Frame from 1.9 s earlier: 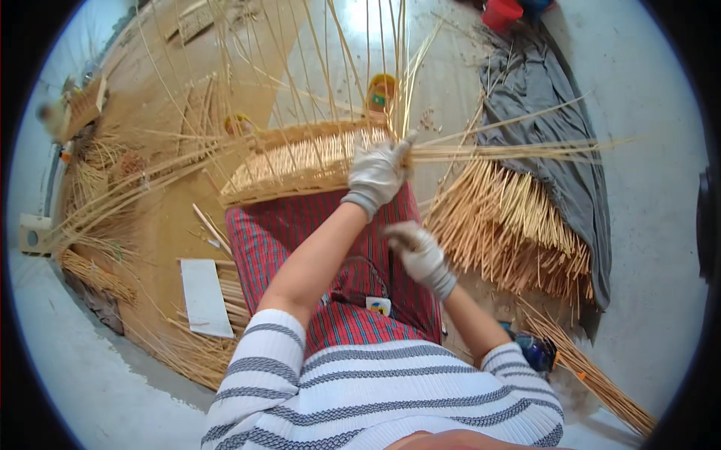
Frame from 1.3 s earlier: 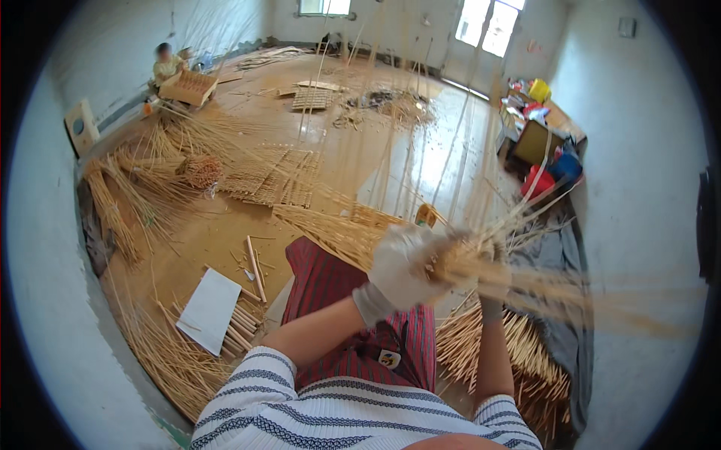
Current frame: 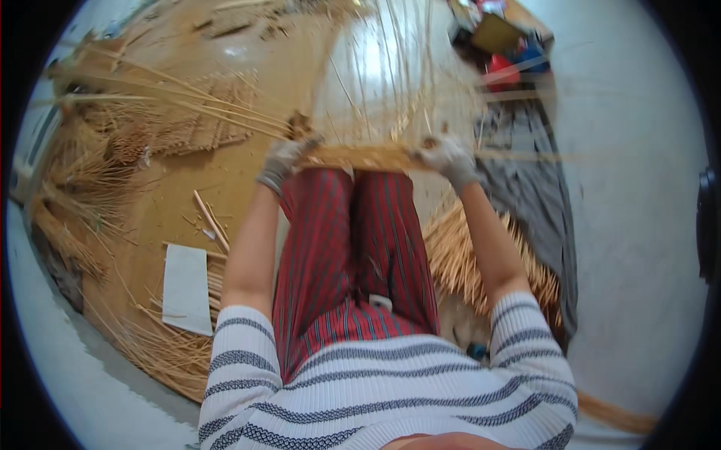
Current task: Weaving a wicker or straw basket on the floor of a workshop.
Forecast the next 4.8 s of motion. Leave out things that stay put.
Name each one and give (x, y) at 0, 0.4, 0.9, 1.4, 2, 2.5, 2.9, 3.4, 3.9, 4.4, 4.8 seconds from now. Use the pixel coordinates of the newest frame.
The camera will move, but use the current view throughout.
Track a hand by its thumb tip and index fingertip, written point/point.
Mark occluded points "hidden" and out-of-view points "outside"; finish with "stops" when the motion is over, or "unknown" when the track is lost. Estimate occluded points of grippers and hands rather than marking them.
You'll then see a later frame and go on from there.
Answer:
partly woven wicker basket: (360, 154) (355, 157) (361, 180) (360, 200) (360, 196) (363, 197) (356, 200) stops
small tape measure: (381, 301) (381, 301) (381, 301) (381, 301) (381, 301) (381, 301) (381, 301) (382, 291) (384, 279) (397, 254) (360, 155)
left hand: (320, 136)/(310, 121) (308, 138)/(304, 139) (298, 153)/(283, 135) (359, 227)/(357, 194) (343, 211)/(352, 190) (334, 220)/(329, 187) (336, 237)/(341, 219) (370, 291)/(373, 285) (357, 276)/(363, 275) (280, 237)/(285, 239) (275, 165)/(279, 154)
right hand: (405, 150)/(423, 139) (401, 157)/(424, 149) (412, 183)/(437, 174) (369, 227)/(386, 180) (368, 215)/(388, 181) (389, 220)/(412, 184) (386, 265)/(391, 230) (399, 323)/(390, 310) (379, 273)/(377, 257) (394, 252)/(395, 249) (364, 152)/(368, 150)

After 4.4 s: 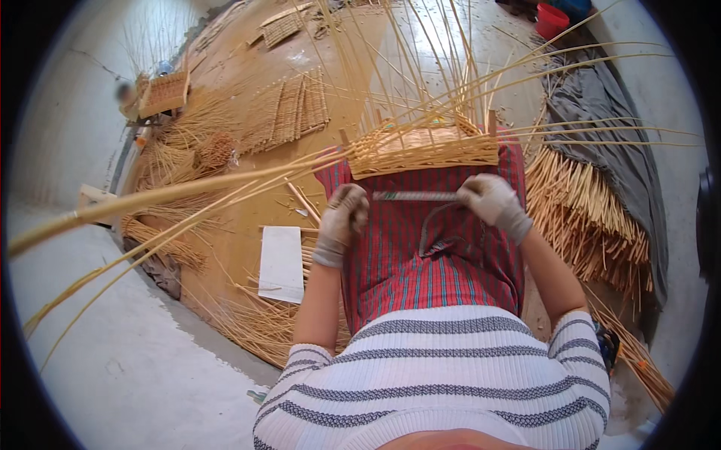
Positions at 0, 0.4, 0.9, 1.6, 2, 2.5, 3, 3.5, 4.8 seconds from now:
small tape measure: (466, 197) (414, 108) (508, 115) (503, 120) (495, 119) (497, 119) (502, 121) hidden (477, 258)
left hand: (354, 191)/(359, 193) (341, 132)/(344, 123) (341, 133)/(341, 127) (338, 133)/(342, 127) (343, 134)/(341, 130) (342, 135)/(342, 130) (330, 143)/(330, 136) (350, 190)/(348, 182) (389, 155)/(384, 138)
right hand: (461, 194)/(464, 193) (411, 102)/(417, 101) (506, 117)/(507, 114) (508, 121)/(503, 115) (510, 115)/(503, 110) (510, 114)/(501, 109) (503, 122)/(495, 116) (462, 258)/(451, 238) (424, 163)/(422, 151)

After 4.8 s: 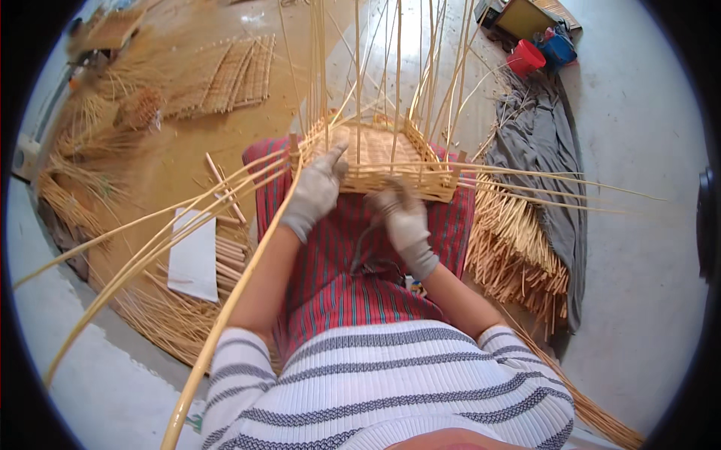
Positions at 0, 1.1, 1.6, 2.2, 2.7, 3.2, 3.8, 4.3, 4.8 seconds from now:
left hand: (343, 165)/(340, 142) (369, 140)/(362, 145) (402, 165)/(388, 162) (378, 185)/(392, 154) (285, 175)/(275, 148) (273, 178)/(273, 158) (217, 128)/(256, 121) (260, 113)/(293, 101) (332, 175)/(300, 144)
right hand: (386, 186)/(384, 171) (473, 176)/(482, 169) (491, 179)/(494, 167) (410, 178)/(426, 147) (209, 174)/(209, 147) (235, 200)/(236, 188) (238, 317)/(231, 303) (439, 157)/(430, 151) (419, 165)/(426, 158)

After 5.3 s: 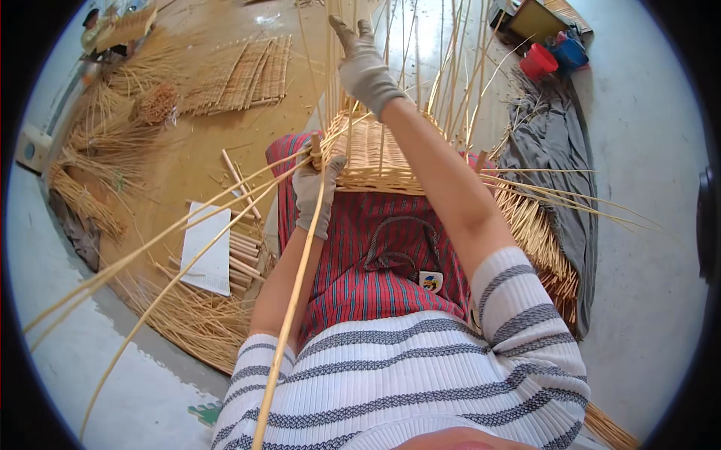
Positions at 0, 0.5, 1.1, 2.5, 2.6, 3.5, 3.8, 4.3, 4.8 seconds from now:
left hand: (343, 155)/(322, 143) (380, 162)/(376, 162) (396, 136)/(366, 125) (441, 164)/(436, 142) (383, 148)/(390, 147) (300, 166)/(300, 155) (313, 195)/(293, 171) (314, 190)/(306, 160) (315, 193)/(301, 163)
right hand: (334, 56)/(333, 26) (457, 165)/(463, 153) (475, 174)/(476, 161) (446, 169)/(444, 152) (461, 153)/(467, 146) (336, 141)/(348, 126) (306, 138)/(306, 135) (311, 109)/(337, 95) (337, 91)/(324, 67)

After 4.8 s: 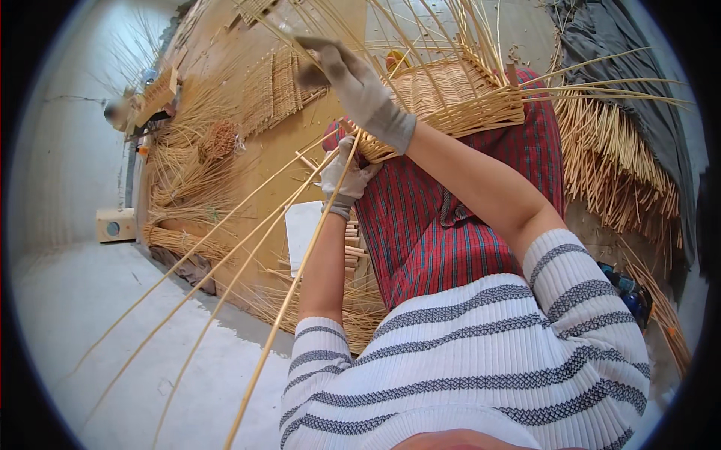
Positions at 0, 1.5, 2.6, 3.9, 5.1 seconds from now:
partly woven wicker basket: (442, 103) (437, 103) (436, 105) (418, 102) (424, 103)
left hand: (379, 163)/(355, 140) (430, 97)/(418, 90) (340, 160)/(335, 158) (361, 126)/(357, 113) (428, 108)/(428, 115)
right hand: (326, 72)/(310, 57) (539, 85)/(541, 80) (370, 240)/(352, 231) (468, 107)/(464, 104) (432, 32)/outside

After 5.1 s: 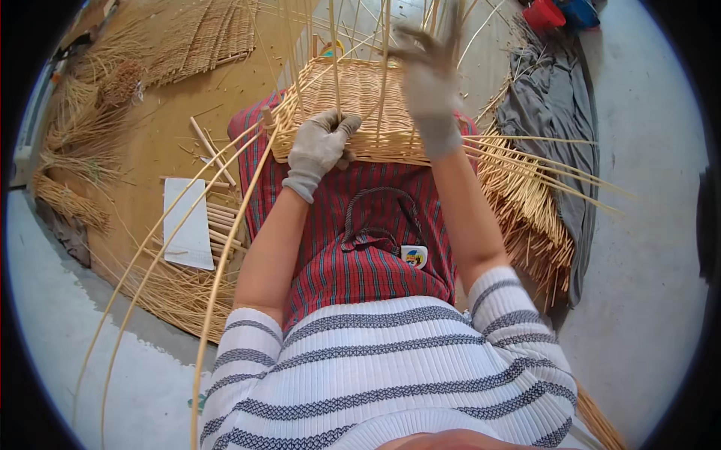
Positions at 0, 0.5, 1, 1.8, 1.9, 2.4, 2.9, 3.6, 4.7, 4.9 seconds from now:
partly woven wicker basket: (355, 112) (367, 116) (367, 116) (356, 117) (356, 116) (362, 111) (359, 111) (361, 119) (349, 117) (362, 127)
left hand: (359, 122)/(354, 127) (401, 136)/(385, 85) (385, 181)/(391, 160) (328, 111)/(327, 106) (329, 111)/(329, 105) (332, 106)/(332, 92) (338, 115)/(337, 102) (432, 161)/(460, 112) (426, 161)/(435, 123) (413, 122)/(406, 104)
right hand: (415, 51)/(442, 12) (482, 124)/(484, 119) (251, 220)/(227, 204) (353, 50)/(352, 3) (391, 81)/(409, 34) (425, 95)/(441, 64) (449, 111)/(460, 91) (517, 114)/(516, 103) (431, 156)/(419, 151) (438, 113)/(443, 83)

